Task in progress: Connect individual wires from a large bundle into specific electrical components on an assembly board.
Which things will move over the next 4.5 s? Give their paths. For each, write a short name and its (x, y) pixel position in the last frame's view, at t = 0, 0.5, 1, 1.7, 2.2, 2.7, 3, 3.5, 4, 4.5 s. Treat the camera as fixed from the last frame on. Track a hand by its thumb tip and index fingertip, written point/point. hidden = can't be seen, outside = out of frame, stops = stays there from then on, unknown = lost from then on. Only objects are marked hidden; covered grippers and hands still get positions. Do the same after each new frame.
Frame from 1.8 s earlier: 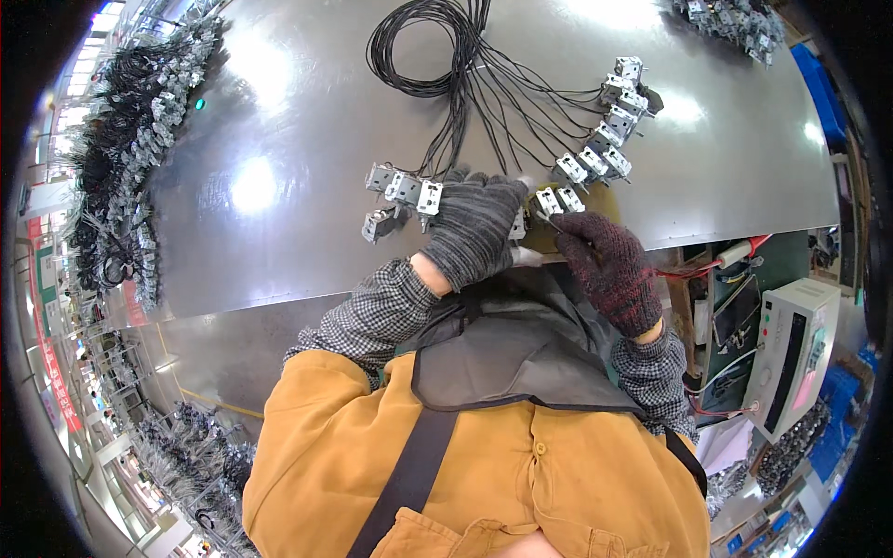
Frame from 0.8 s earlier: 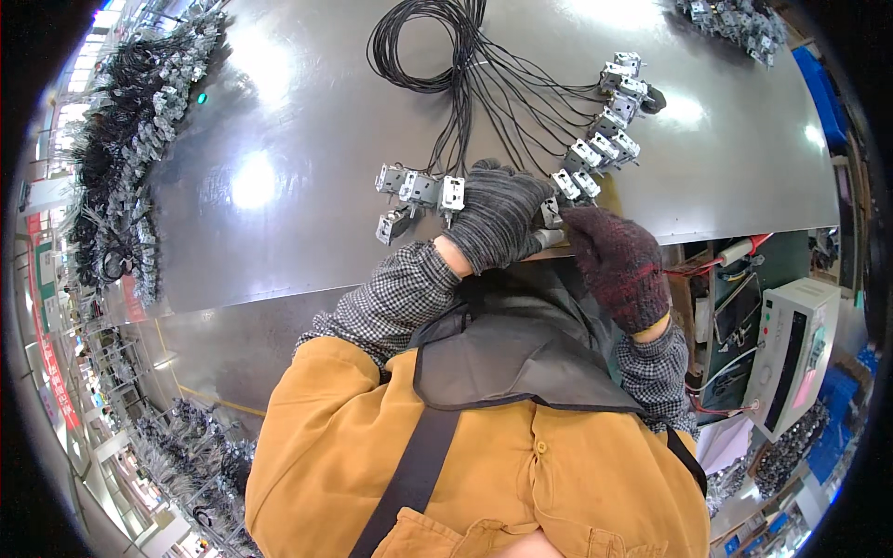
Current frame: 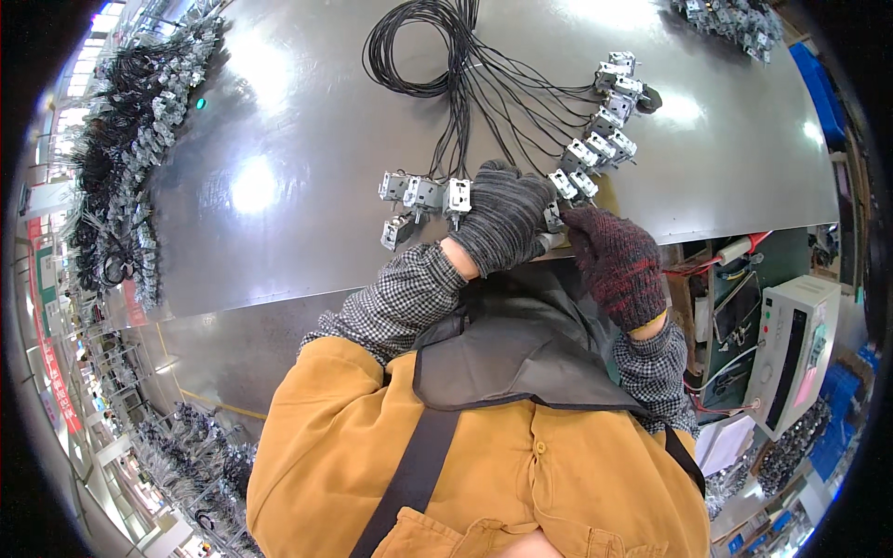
yellow-handled screwdriver: hidden hidden (542, 214) (553, 213) (561, 212) (586, 181) (589, 182) (592, 194) (568, 225) (557, 233)
left hand: (556, 239)/(546, 201) (507, 197)/(504, 162) (481, 222)/(471, 184) (483, 210)/(467, 180) (531, 197)/(511, 166) (538, 236)/(532, 191) (555, 218)/(536, 186) (533, 230)/(527, 196) (548, 233)/(544, 198) (554, 234)/(544, 200)
right hand: (581, 235)/(572, 217) (538, 266)/(531, 243) (559, 239)/(553, 216) (522, 253)/(509, 232) (549, 241)/(560, 203) (576, 208)/(588, 179) (579, 211)/(589, 181) (589, 211)/(598, 191) (590, 244)/(583, 225) (582, 233)/(577, 219)

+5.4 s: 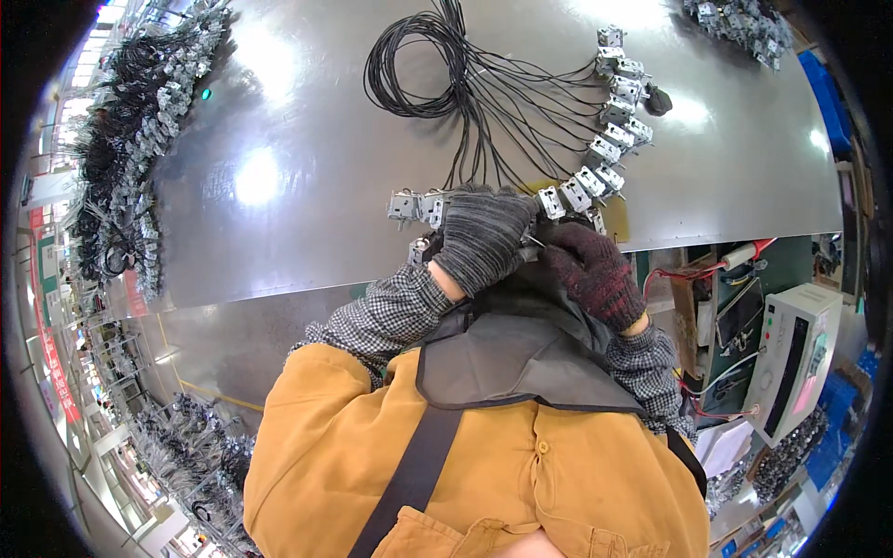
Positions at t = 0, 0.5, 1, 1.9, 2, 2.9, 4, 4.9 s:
yellow-handled screwdriver: (539, 243) (563, 200) (554, 220) (537, 256) (539, 251) hidden hidden hidden
left hand: (535, 255)/(526, 206) (552, 231)/(535, 189) (558, 239)/(544, 198) (536, 252)/(524, 205) (533, 255)/(521, 209) (570, 237)/(546, 192) (544, 242)/(524, 203) (562, 236)/(545, 196)
right hand: (554, 254)/(548, 238) (577, 219)/(569, 199) (581, 236)/(575, 220) (554, 268)/(550, 252) (551, 264)/(548, 246) (584, 232)/(575, 213) (568, 243)/(560, 227) (583, 241)/(571, 217)

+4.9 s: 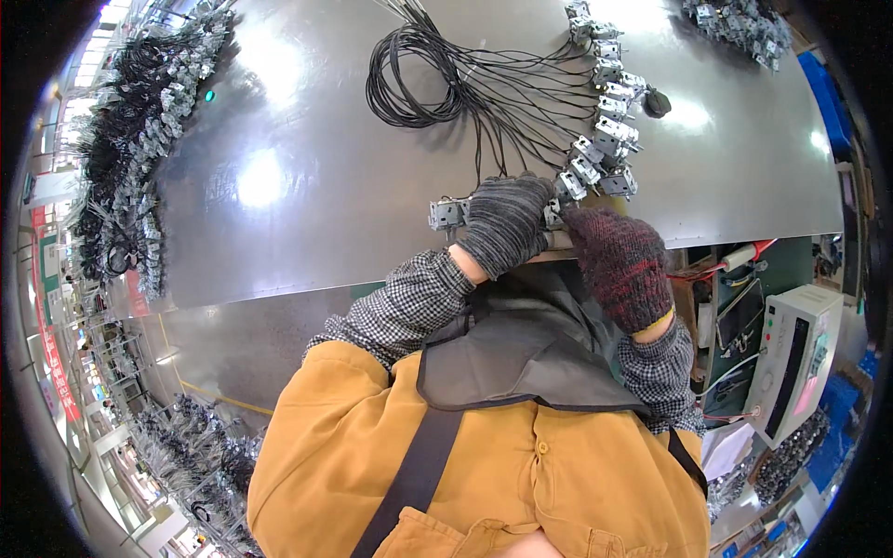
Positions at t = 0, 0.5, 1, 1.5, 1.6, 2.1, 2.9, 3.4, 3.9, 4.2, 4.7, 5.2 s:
yellow-handled screwdriver: hidden hidden (540, 247) (572, 209) (574, 210) (569, 216) hidden hidden (545, 233) (552, 227) (565, 216) (561, 219)
left hand: (561, 237)/(544, 197) (553, 238)/(548, 198) (523, 233)/(519, 192) (529, 218)/(523, 187) (528, 215)/(524, 187) (560, 236)/(549, 194) (559, 237)/(550, 197) (559, 244)/(551, 191) (517, 228)/(515, 186) (530, 218)/(521, 190) (554, 237)/(542, 204) (555, 241)/(544, 205)
right hand: (582, 241)/(570, 217) (581, 233)/(572, 215) (556, 257)/(543, 241) (586, 226)/(581, 210) (586, 224)/(582, 208) (582, 232)/(577, 215) (582, 235)/(575, 221) (579, 236)/(570, 220) (558, 249)/(549, 230) (591, 215)/(582, 198) (583, 237)/(574, 218) (584, 236)/(575, 218)

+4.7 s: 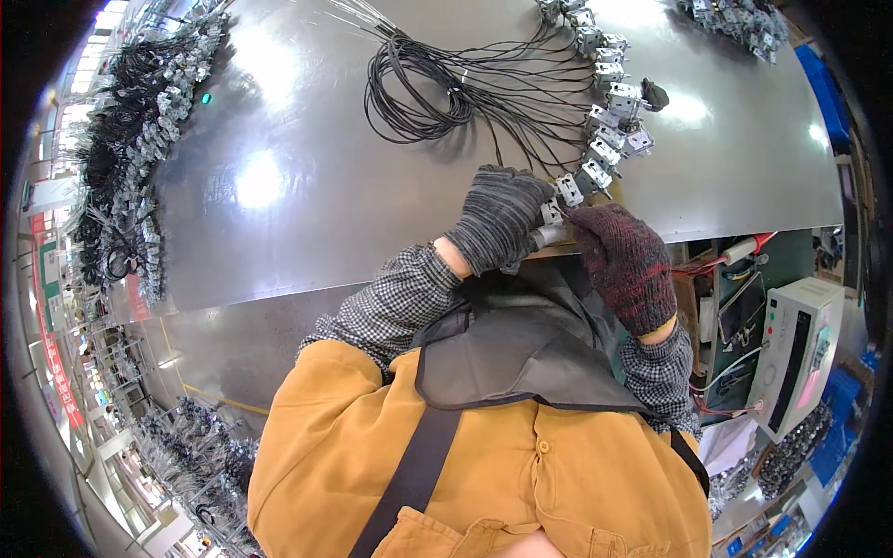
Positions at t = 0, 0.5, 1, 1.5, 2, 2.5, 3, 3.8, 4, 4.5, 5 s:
bundle of black wires with metal thermostats: (487, 95) (486, 93) (485, 93) (483, 96) (481, 118) (501, 95) (502, 95) (508, 70) (475, 43) (453, 7) (445, 18)
yellow-handled screwdriver: (567, 212) (563, 215) (559, 217) (555, 219) (580, 196) (577, 214) (572, 217) (661, 186) (681, 161) (693, 164) (693, 164)
dark knob-shaped adjusting tool: (654, 96) (654, 96) (654, 96) (654, 96) (654, 96) (654, 96) (654, 96) (654, 96) (654, 96) (651, 99) (631, 104)
left hand: (555, 233)/(543, 200) (556, 237)/(544, 201) (554, 239)/(543, 186) (499, 242)/(506, 197) (512, 233)/(512, 205) (559, 237)/(552, 199) (567, 242)/(558, 197) (483, 109)/(443, 56) (440, 63)/(399, 27) (607, 20)/outside (582, 70)/(573, 43)
right hand: (584, 233)/(576, 214) (586, 232)/(577, 214) (585, 232)/(576, 213) (567, 233)/(561, 216) (589, 215)/(586, 197) (599, 235)/(592, 216) (591, 237)/(586, 222) (664, 198)/(661, 183) (679, 171)/(680, 156) (650, 110)/(669, 92) (648, 109)/(655, 96)

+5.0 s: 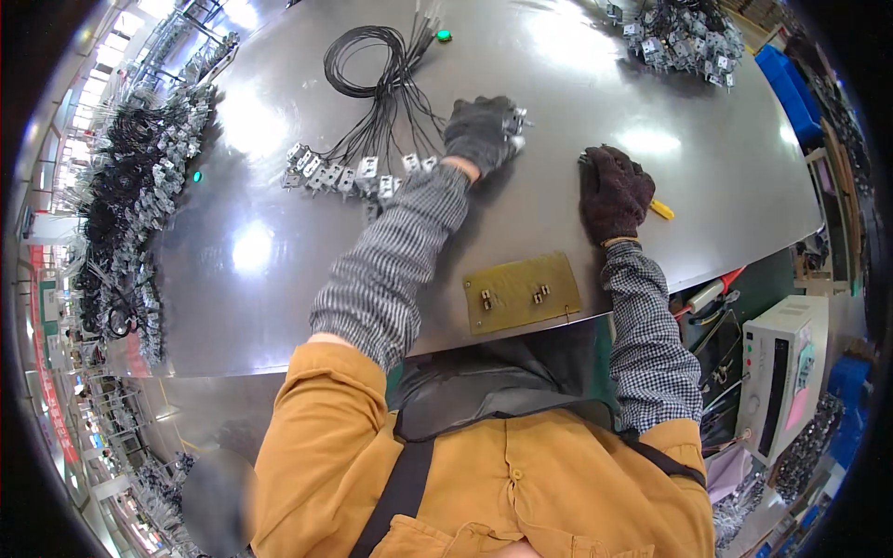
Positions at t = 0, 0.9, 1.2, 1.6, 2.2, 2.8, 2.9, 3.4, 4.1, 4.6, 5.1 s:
bundle of black wires with metal thermostats: (388, 105) (387, 172) (387, 170) (388, 177) stops
dark knob-shaped adjusting tool: (586, 159) (544, 276) (525, 295) (519, 312) (518, 322) (521, 317) (521, 324) (535, 311) (536, 304) (525, 315) (523, 325)
left hand: (522, 139)/(512, 112) (481, 297)/(472, 245) (498, 284)/(473, 258) (500, 299)/(487, 272) (499, 311)/(494, 278) (511, 309)/(489, 282) (510, 308)/(490, 282) (494, 299)/(477, 262) (493, 282)/(487, 271) (496, 301)/(491, 270) (504, 310)/(488, 277)
right hand: (589, 169)/(596, 153) (539, 292)/(542, 270) (517, 309)/(520, 289) (516, 332)/(498, 316) (506, 341)/(512, 327) (511, 334)/(514, 321) (504, 344)/(510, 326) (523, 332)/(515, 321) (528, 317)/(530, 302) (509, 330)/(515, 309) (512, 333)/(514, 322)

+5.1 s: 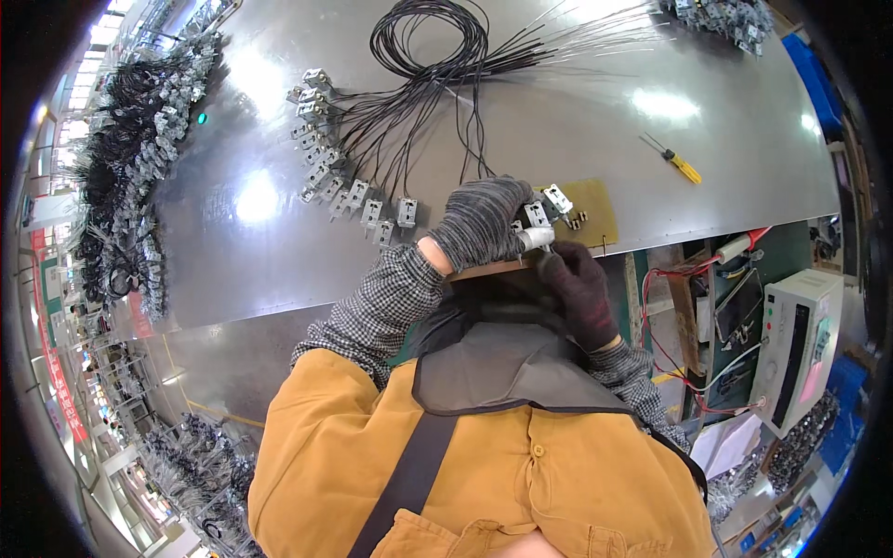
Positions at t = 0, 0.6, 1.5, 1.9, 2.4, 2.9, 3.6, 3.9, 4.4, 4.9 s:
dark knob-shaped adjusting tool: (551, 262) (567, 248) (565, 250) (556, 258) (544, 256) (551, 264) (556, 261) (535, 261) (570, 215) (557, 254)
left hand: (543, 237)/(526, 202) (548, 230)/(528, 194) (547, 229)/(527, 191) (544, 224)/(528, 195) (546, 231)/(530, 195) (551, 242)/(525, 200) (537, 239)/(522, 185) (500, 220)/(495, 205) (532, 211)/(532, 195) (552, 229)/(526, 191)
right hand: (551, 262)/(553, 252) (561, 253)/(562, 244) (573, 245)/(569, 232) (554, 265)/(561, 244) (541, 267)/(545, 248) (543, 271)/(545, 262) (555, 264)/(540, 261) (543, 258)/(523, 253) (585, 222)/(572, 213) (552, 255)/(558, 241)

